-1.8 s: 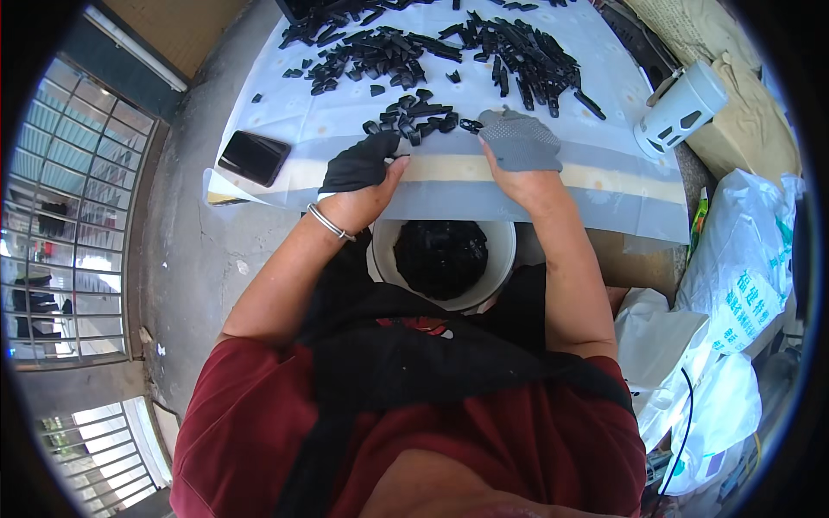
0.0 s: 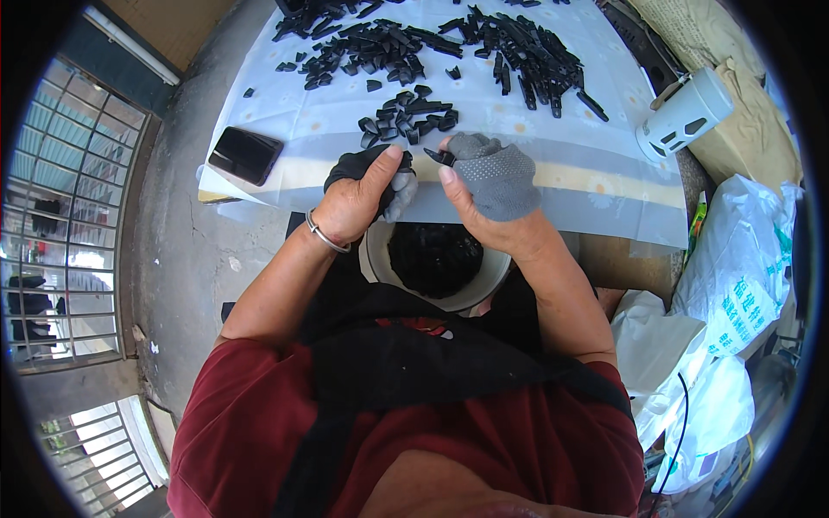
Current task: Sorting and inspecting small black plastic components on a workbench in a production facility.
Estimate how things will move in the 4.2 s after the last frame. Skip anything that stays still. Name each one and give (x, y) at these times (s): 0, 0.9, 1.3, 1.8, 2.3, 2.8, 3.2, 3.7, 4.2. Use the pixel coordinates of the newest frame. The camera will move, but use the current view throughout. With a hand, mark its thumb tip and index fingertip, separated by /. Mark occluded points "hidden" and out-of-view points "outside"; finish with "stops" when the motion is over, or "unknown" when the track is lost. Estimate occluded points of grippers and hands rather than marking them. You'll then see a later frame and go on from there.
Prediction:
long black plastic part: (440, 157) (414, 180) (413, 188) (399, 187) hidden hidden hidden hidden hidden
long black plastic part: hidden hidden hidden hidden hidden hidden hidden (341, 188) (321, 198)
small black plastic cap: (405, 159) (406, 172) (408, 182) (390, 182) hidden hidden hidden hidden hidden
left hand: (392, 146)/(405, 173) (402, 150)/(403, 183) (396, 166)/(397, 189) (384, 163)/(395, 198) (375, 144)/(363, 127) (368, 122)/(371, 110) (356, 138)/(361, 136) (321, 212)/(330, 173) (309, 217)/(320, 175)
right hand: (442, 173)/(442, 151) (428, 193)/(438, 178) (421, 210)/(424, 198) (407, 205)/(417, 190) (439, 115)/(451, 106) (456, 96)/(467, 88) (488, 131)/(489, 117) (332, 197)/(337, 184) (298, 225)/(289, 197)

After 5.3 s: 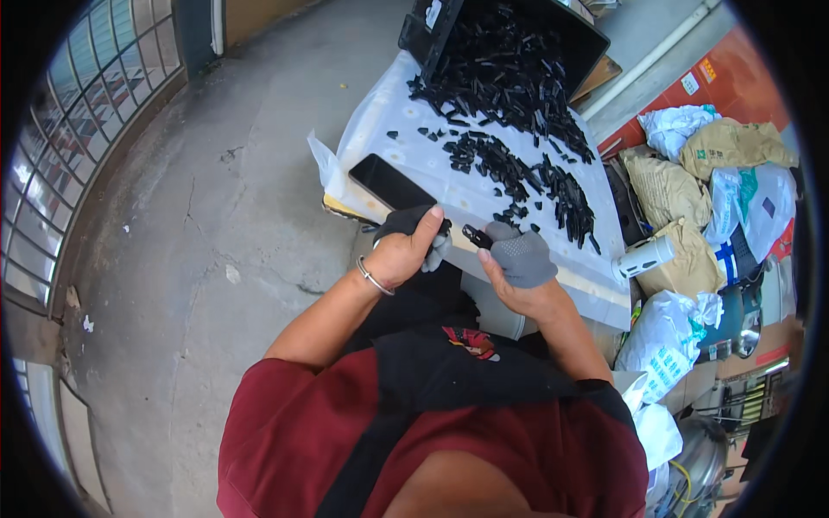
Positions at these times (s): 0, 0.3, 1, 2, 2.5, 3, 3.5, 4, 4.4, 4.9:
long black plastic part: (477, 237) (472, 239) (490, 297) hidden hidden hidden hidden hidden hidden hidden
long black plastic part: hidden hidden hidden hidden hidden hidden (542, 266) (530, 237) (517, 207) (516, 225)
pile of small black plastic caps: (490, 159) (490, 159) (490, 159) (509, 207) (508, 208) (501, 206) (512, 212) (518, 211) hidden hidden
left hand: (437, 209)/(440, 233) (453, 210)/(447, 233) (496, 232)/(485, 222) (509, 189)/(506, 182) (491, 202)/(494, 190) (476, 197)/(480, 188) (481, 208)/(484, 206) (492, 193)/(492, 191) (513, 203)/(514, 214) (520, 222)/(508, 235)
right hand: (482, 252)/(485, 245) (483, 254)/(489, 244) (516, 279)/(516, 275) (568, 224)/(567, 220) (561, 252)/(561, 243) (524, 213)/(530, 210) (550, 263)/(553, 269) (552, 239)/(555, 241) (513, 215)/(517, 209) (516, 233)/(520, 231)

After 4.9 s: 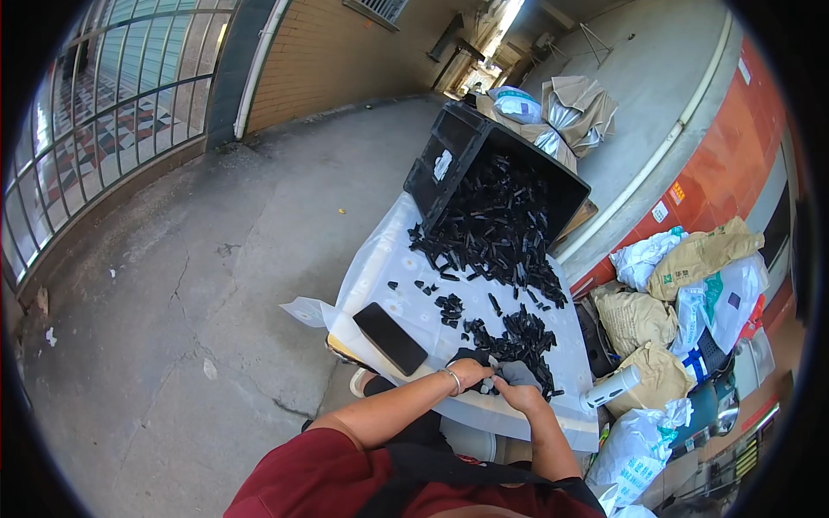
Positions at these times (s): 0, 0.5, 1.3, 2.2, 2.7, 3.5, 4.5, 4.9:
long black plastic part: (494, 372) (498, 372) (496, 376) (506, 389) (482, 428) hidden hidden hidden
long black plastic part: hidden hidden hidden hidden hidden (523, 409) (494, 413) (496, 420)
small black plastic cap: hidden hidden hidden hidden hidden (475, 415) (493, 408) (500, 414)
left hand: (498, 369)/(485, 380) (495, 356)/(493, 372) (493, 366)/(488, 384) (503, 370)/(487, 382) (486, 387)/(457, 399) (472, 419)/(464, 413) (491, 403)/(479, 413) (506, 407)/(491, 414)
right hand: (493, 379)/(496, 376) (497, 378)/(501, 377) (492, 380)/(493, 375) (507, 397)/(513, 389) (502, 424)/(504, 417) (530, 415)/(534, 404) (501, 425)/(503, 416) (505, 427)/(507, 421)

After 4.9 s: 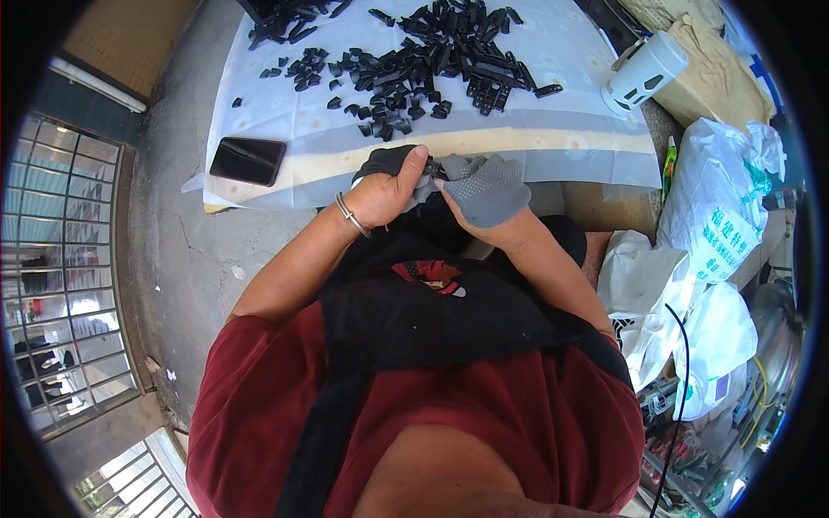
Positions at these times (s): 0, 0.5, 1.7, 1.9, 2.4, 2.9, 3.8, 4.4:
long black plastic part: (437, 172) (434, 205) hidden hidden hidden hidden hidden hidden
long black plastic part: hidden hidden (424, 160) (420, 162) (427, 170) (421, 189) hidden hidden
left hand: (424, 151)/(427, 164) (422, 167)/(407, 165) (404, 155)/(404, 173) (402, 162)/(402, 176) (406, 152)/(414, 165) (406, 163)/(396, 155) (414, 155)/(418, 164) (404, 142)/(411, 159)
right hand: (442, 183)/(447, 170) (467, 160)/(469, 145) (417, 176)/(422, 160) (421, 178)/(429, 163) (436, 182)/(441, 166) (455, 171)/(452, 162) (432, 165)/(437, 149) (438, 177)/(446, 161)

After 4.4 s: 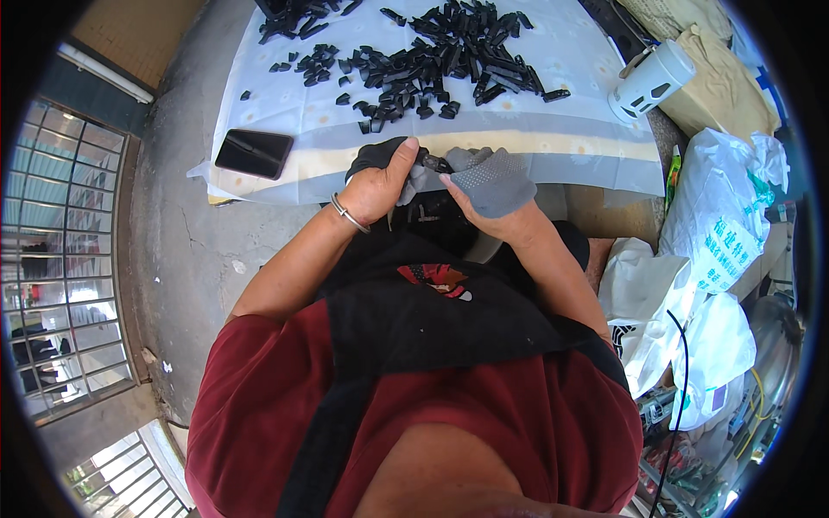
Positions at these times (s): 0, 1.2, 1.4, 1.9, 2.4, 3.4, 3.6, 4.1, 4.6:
long black plastic part: hidden hidden (443, 134) (417, 193) (434, 166) (428, 181) (434, 177) (430, 193) hidden
left hand: (415, 140)/(419, 159) (382, 129)/(376, 114) (372, 127)/(368, 107) (417, 188)/(430, 152) (410, 144)/(418, 162) (413, 154)/(421, 170) (410, 145)/(419, 163) (425, 176)/(421, 184) (370, 127)/(372, 115)
right hand: (447, 177)/(455, 161) (486, 115)/(493, 100) (448, 148)/(451, 130) (426, 201)/(416, 172) (441, 180)/(450, 162) (438, 195)/(444, 175) (441, 192)/(448, 176) (429, 207)/(437, 196) (508, 104)/(514, 98)

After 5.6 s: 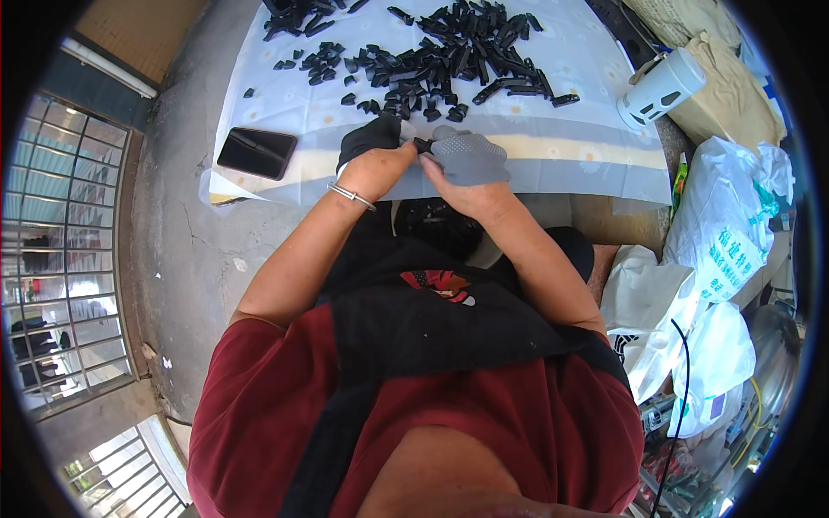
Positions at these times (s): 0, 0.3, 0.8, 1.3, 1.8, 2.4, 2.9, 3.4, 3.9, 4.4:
long black plastic part: (424, 146) (427, 158) (435, 163) (431, 163) (440, 165) (445, 165) (438, 181) hidden hidden hidden
long black plastic part: hidden hidden hidden hidden hidden hidden hidden hidden (475, 96) (437, 153)
small black plastic cap: hidden hidden hidden hidden hidden hidden hidden hidden (421, 127) (427, 148)
left hand: (407, 147)/(402, 138) (418, 156)/(424, 152) (427, 151)/(440, 153) (419, 138)/(433, 167) (433, 168)/(429, 157) (420, 137)/(421, 163) (437, 157)/(423, 167) (427, 120)/(428, 111) (415, 125)/(409, 117) (428, 148)/(429, 158)
right hand: (428, 155)/(434, 143) (432, 167)/(433, 146) (434, 175)/(434, 157) (433, 176)/(440, 160) (447, 174)/(450, 160) (454, 180)/(462, 164) (444, 190)/(448, 179) (502, 100)/(492, 91) (495, 103)/(494, 98) (438, 165)/(446, 149)

